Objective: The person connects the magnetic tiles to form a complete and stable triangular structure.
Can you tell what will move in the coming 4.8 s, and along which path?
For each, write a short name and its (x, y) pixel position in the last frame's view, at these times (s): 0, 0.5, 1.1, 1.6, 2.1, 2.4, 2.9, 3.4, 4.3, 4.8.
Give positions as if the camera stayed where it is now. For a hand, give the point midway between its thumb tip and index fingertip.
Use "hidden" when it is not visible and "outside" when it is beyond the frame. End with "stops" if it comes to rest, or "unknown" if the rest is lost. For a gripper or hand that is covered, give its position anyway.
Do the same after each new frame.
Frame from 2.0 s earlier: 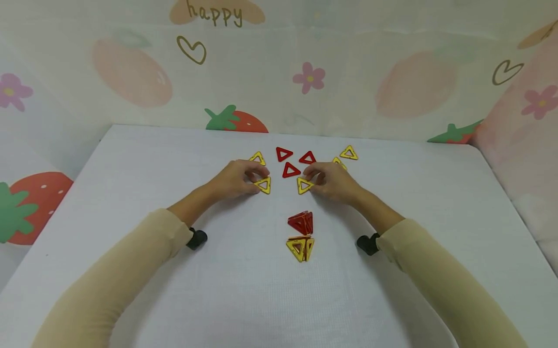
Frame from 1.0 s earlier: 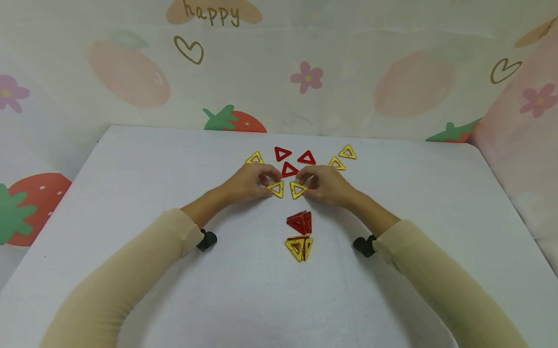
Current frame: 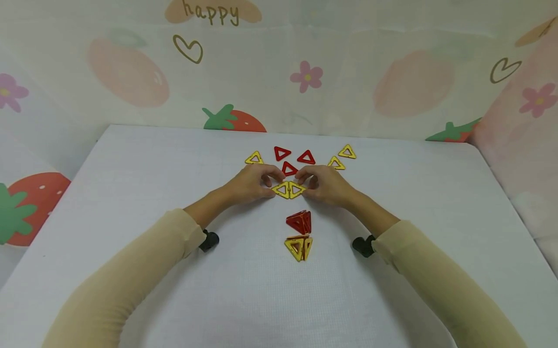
right hand: (294, 186) (294, 186) (294, 186) (294, 186) (293, 187) (291, 189) (295, 185) (318, 165) (327, 166) (323, 168)

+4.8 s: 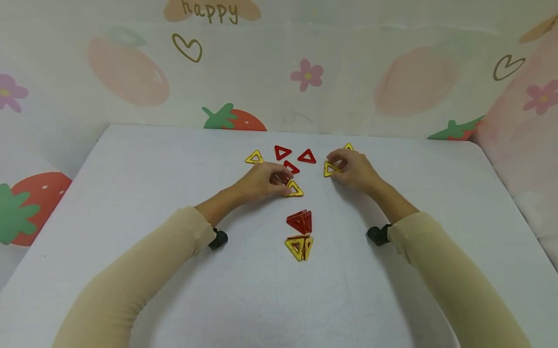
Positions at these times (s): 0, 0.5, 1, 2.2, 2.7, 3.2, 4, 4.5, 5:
yellow triangular magnetic tile: (330, 169) (323, 173) (317, 178) (308, 184) (304, 187) stops
right hand: (323, 167) (317, 171) (311, 176) (302, 181) (300, 182) stops

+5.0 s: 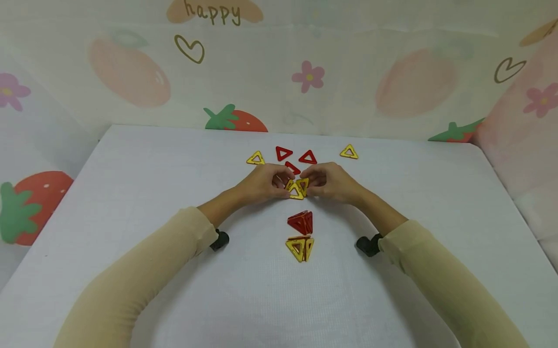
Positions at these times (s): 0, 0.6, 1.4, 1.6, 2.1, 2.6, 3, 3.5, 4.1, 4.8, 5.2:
right hand: (298, 185) (297, 187) (295, 188) (294, 189) (294, 188) (294, 187) (296, 185) (296, 185) (314, 166) (339, 153) (343, 154)

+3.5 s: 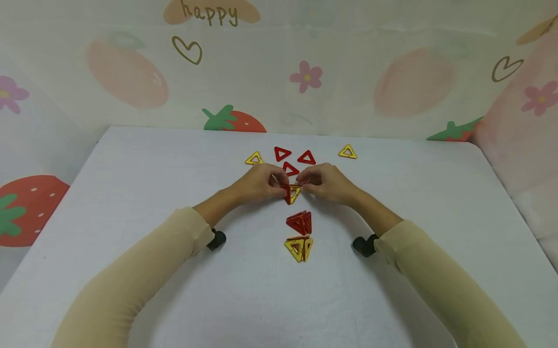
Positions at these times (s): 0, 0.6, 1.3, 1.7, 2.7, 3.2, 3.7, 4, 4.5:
yellow triangular magnetic tile: (347, 152) (347, 152) (347, 152) (347, 152) (343, 161) (337, 167) (329, 177) (324, 179) (318, 183)
right hand: (295, 185) (312, 166) (338, 153) (341, 154) (337, 159) (331, 166) (322, 173) (317, 176) (312, 179)

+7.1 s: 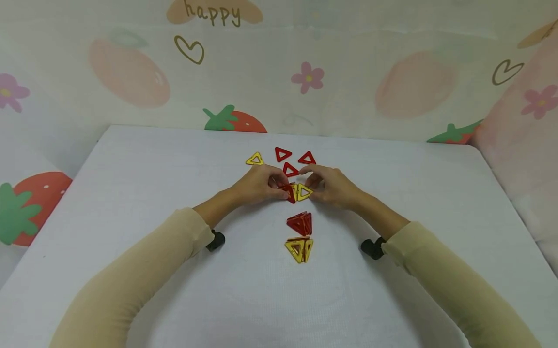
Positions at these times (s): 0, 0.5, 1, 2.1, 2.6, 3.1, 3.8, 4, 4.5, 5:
yellow triangular magnetic tile: (289, 192) (289, 192) (288, 192) (289, 193) (290, 192) (291, 194) (294, 196) (294, 197) (296, 198) (297, 200)
left hand: (284, 190) (284, 190) (284, 190) (284, 191) (284, 191) (284, 192) (286, 196) (287, 196) (288, 198) (290, 201)
right hand: (299, 184) (299, 184) (298, 183) (295, 188) (292, 189) (293, 190) (295, 194) stops

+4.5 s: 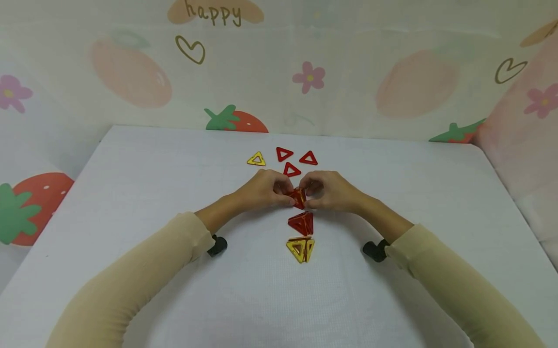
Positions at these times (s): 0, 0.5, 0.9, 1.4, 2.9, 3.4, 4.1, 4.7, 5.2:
yellow triangular magnetic tile: (256, 159) (256, 159) (256, 159) (256, 159) (259, 161) (262, 166) (268, 168) (273, 169) (276, 171)
left hand: (290, 198) (291, 201) (292, 203) (290, 201) (258, 160) (261, 163) (266, 165) (271, 167) (274, 168)
right hand: (298, 196) (298, 197) (300, 199) (300, 197) (303, 164) (307, 160) (300, 165) (293, 169) (293, 169)

